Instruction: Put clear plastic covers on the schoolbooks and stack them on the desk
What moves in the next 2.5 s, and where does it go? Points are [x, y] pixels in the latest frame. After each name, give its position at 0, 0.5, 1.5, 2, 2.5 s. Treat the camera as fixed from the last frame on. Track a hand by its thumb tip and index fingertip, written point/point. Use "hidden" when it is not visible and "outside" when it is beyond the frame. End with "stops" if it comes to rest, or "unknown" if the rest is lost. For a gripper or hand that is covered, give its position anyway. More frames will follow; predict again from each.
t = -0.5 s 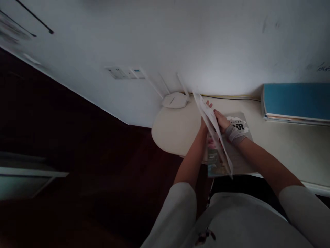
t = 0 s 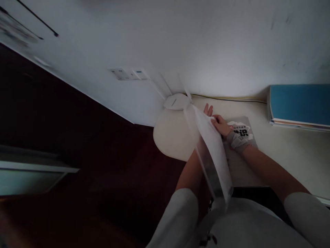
illustrated schoolbook with clear plastic cover: [222, 152] [235, 147] [243, 156] [248, 160] [251, 162]
left hand: [209, 113]/[207, 105] [219, 113]/[210, 104] [221, 137]/[213, 139] [222, 131]/[221, 132] [224, 137]/[220, 135]
right hand: [210, 119]/[210, 118] [249, 95]/[238, 89] [283, 165]/[269, 163] [278, 138]/[282, 140] [278, 143]/[283, 141]

